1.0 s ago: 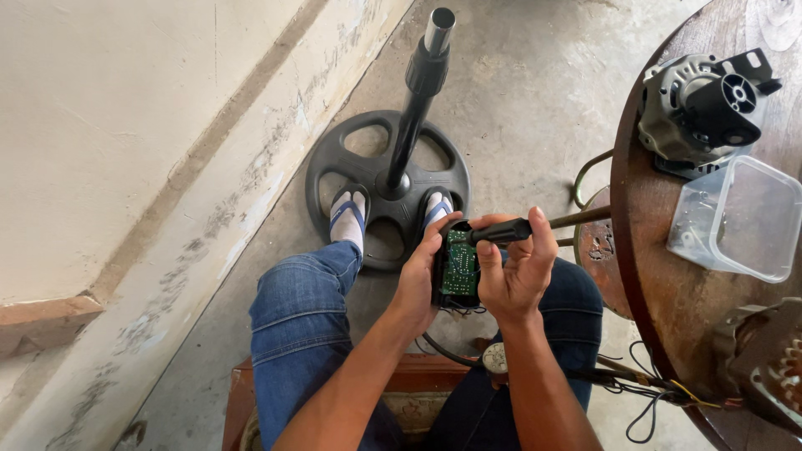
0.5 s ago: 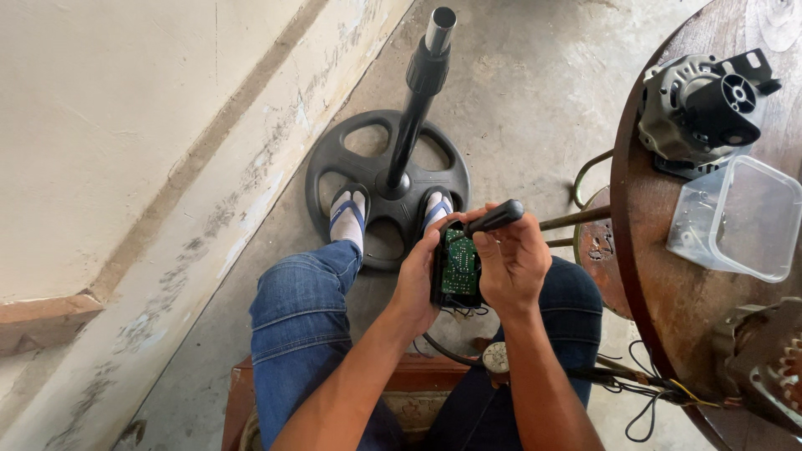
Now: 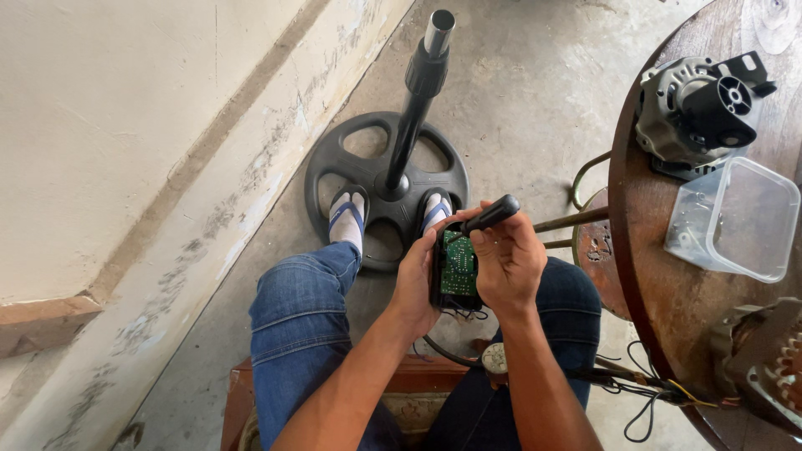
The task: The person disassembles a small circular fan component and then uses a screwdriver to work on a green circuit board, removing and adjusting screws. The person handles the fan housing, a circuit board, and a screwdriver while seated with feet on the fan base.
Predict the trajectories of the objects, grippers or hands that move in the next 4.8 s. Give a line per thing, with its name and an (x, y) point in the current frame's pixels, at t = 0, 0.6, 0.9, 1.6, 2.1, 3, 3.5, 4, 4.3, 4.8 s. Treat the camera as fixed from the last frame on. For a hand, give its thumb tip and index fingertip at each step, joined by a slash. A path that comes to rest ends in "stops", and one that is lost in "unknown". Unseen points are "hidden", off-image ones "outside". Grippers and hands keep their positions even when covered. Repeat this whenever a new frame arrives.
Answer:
black-handled screwdriver: (486, 217) (485, 215) (485, 217) (483, 212) (480, 215) (484, 216) (483, 220) (491, 218) (496, 217) (507, 232)
right hand: (471, 230)/(484, 207) (469, 228)/(488, 202) (461, 233)/(481, 205) (460, 233)/(478, 207) (455, 235)/(471, 207) (459, 233)/(479, 204) (458, 232)/(477, 206) (472, 227)/(492, 195) (480, 226)/(502, 197) (487, 224)/(494, 209)

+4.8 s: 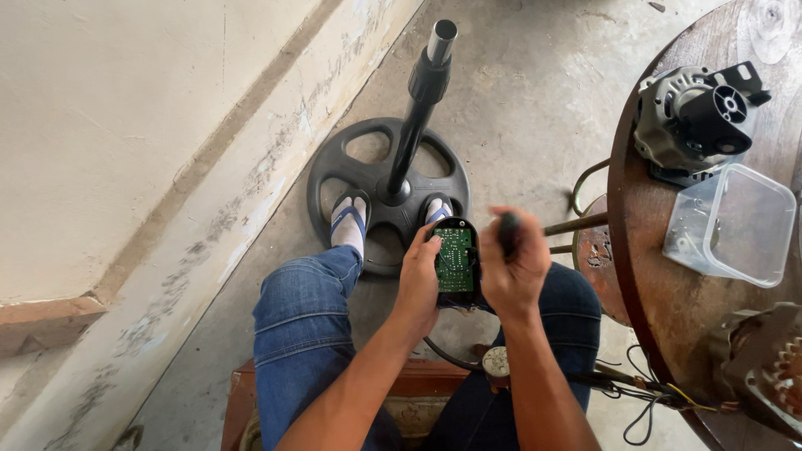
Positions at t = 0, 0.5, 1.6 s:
black-handled screwdriver: (508, 234) (466, 262) (504, 241)
right hand: (487, 226)/(494, 211) (448, 248)/(446, 227) (469, 235)/(468, 233)

